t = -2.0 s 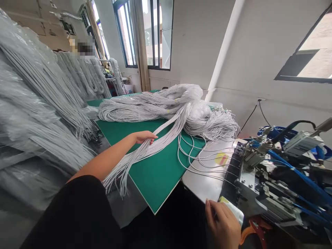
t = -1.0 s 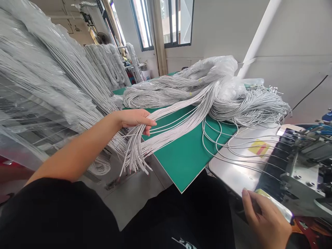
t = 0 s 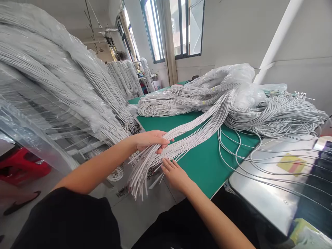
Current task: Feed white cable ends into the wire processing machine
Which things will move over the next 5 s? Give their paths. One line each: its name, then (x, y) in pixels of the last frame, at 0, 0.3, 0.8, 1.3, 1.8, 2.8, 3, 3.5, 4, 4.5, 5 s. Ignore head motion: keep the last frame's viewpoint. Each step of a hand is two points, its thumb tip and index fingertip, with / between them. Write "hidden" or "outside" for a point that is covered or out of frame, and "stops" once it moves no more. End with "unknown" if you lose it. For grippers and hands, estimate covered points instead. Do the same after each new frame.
bundle of white cables: (171, 135) (182, 154) (266, 181) (284, 196) (264, 179) (242, 162) (239, 161) (237, 159) (235, 158) stops
single white cable: hidden hidden hidden hidden hidden hidden (326, 242) outside (331, 235) (322, 223) (321, 224)
left hand: (172, 144)/(170, 143) (178, 175)/(175, 174) (181, 162)/(184, 149) (170, 145)/(174, 138) (258, 162)/(257, 157) (292, 209)/(308, 216) (291, 208)/(315, 221) (295, 212)/(319, 223) (293, 209)/(307, 218) (284, 202)/(302, 211) (282, 203)/(298, 212)
right hand: (167, 177)/(161, 163) (184, 148)/(174, 145) (271, 205)/(258, 190) (292, 240)/(275, 214) outside/(272, 235) outside outside outside outside outside outside

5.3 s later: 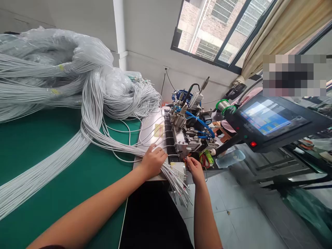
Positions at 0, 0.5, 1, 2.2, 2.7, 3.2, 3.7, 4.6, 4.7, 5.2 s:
single white cable: hidden (178, 171) (178, 158) (176, 157) (175, 157) hidden hidden hidden hidden hidden
left hand: (163, 159)/(166, 158) (166, 158)/(170, 156) (169, 160)/(175, 153) (164, 160)/(170, 158) (164, 161)/(169, 158) (164, 157)/(170, 153) (166, 157)/(173, 151) (164, 160)/(172, 158) stops
right hand: (186, 158)/(186, 164) (188, 177)/(186, 178) (187, 155)/(185, 157) (182, 156)/(182, 160) (181, 156)/(182, 161) (183, 168)/(182, 169) (185, 157)/(182, 159) (182, 157)/(181, 159) stops

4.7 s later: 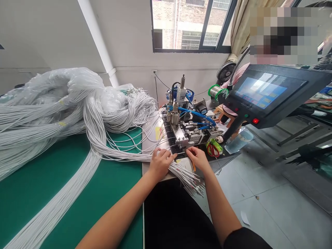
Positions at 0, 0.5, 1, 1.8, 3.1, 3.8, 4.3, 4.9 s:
right hand: (187, 151)/(187, 154) (185, 151)/(188, 155) (190, 151)/(190, 156) (185, 155)/(184, 159) (187, 150)/(188, 154) (185, 150)/(189, 155) (189, 157)/(190, 162) (179, 161)/(180, 166)

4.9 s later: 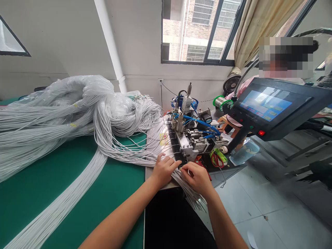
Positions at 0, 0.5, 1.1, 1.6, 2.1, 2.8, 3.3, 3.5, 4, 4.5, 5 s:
single white cable: (180, 170) (186, 163) (185, 161) (186, 162) (185, 161) (184, 161) hidden hidden hidden hidden hidden
single white cable: hidden hidden hidden hidden hidden hidden (190, 174) (191, 175) (190, 166) (186, 164) (185, 161)
right hand: (183, 170)/(183, 174) (192, 159)/(192, 163) (191, 157)/(191, 162) (191, 160)/(192, 164) (190, 159)/(192, 164) (189, 159)/(192, 165) (200, 172)/(200, 179) (201, 184)/(202, 186) (196, 159)/(195, 161) (193, 159)/(190, 161) (190, 160)/(191, 164)

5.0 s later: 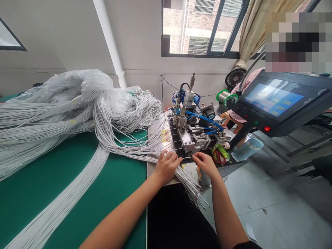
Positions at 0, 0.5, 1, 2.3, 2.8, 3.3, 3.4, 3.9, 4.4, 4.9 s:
single white cable: hidden hidden hidden (193, 162) (190, 158) (187, 157) (186, 157) (185, 158) hidden hidden
left hand: (175, 161)/(182, 159) (174, 161)/(181, 160) (174, 161)/(179, 159) (182, 168)/(188, 163) (175, 163)/(184, 160) (174, 163)/(182, 158) (174, 163)/(182, 158) (173, 163)/(181, 160) (176, 161)/(181, 161) (176, 162)/(183, 162)
right hand: (192, 156)/(193, 160) (191, 156)/(194, 161) (197, 157)/(198, 163) (200, 156)/(198, 158) (195, 155)/(195, 158) (192, 156)/(195, 161) (191, 156)/(195, 161) (197, 156)/(196, 162) (201, 178)/(201, 182) (200, 182)/(201, 186)

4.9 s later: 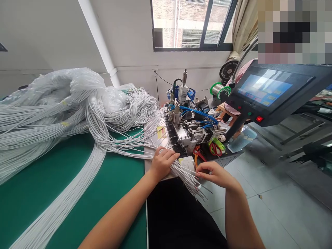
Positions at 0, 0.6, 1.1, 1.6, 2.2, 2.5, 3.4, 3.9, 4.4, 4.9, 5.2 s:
single white cable: (188, 170) (189, 157) (187, 155) (184, 152) (182, 152) hidden hidden hidden hidden hidden hidden
single white cable: hidden hidden hidden hidden hidden hidden (188, 161) (185, 152) stops
left hand: (172, 157)/(179, 156) (178, 163)/(182, 159) (173, 161)/(181, 157) (173, 159)/(179, 154) (171, 158)/(176, 155) (171, 158)/(175, 153) (173, 159)/(181, 156) (176, 155)/(176, 156) (174, 155)/(174, 157) (171, 157)/(178, 154) (170, 157)/(178, 154)
right hand: (197, 174)/(198, 177) (197, 152)/(197, 156) (193, 148)/(193, 152) (189, 150)/(191, 155) (188, 150)/(191, 155) (191, 149)/(193, 156) (196, 159)/(196, 164) (192, 147)/(191, 147) (192, 148)/(188, 148) (189, 150)/(189, 153) (188, 150)/(190, 154)

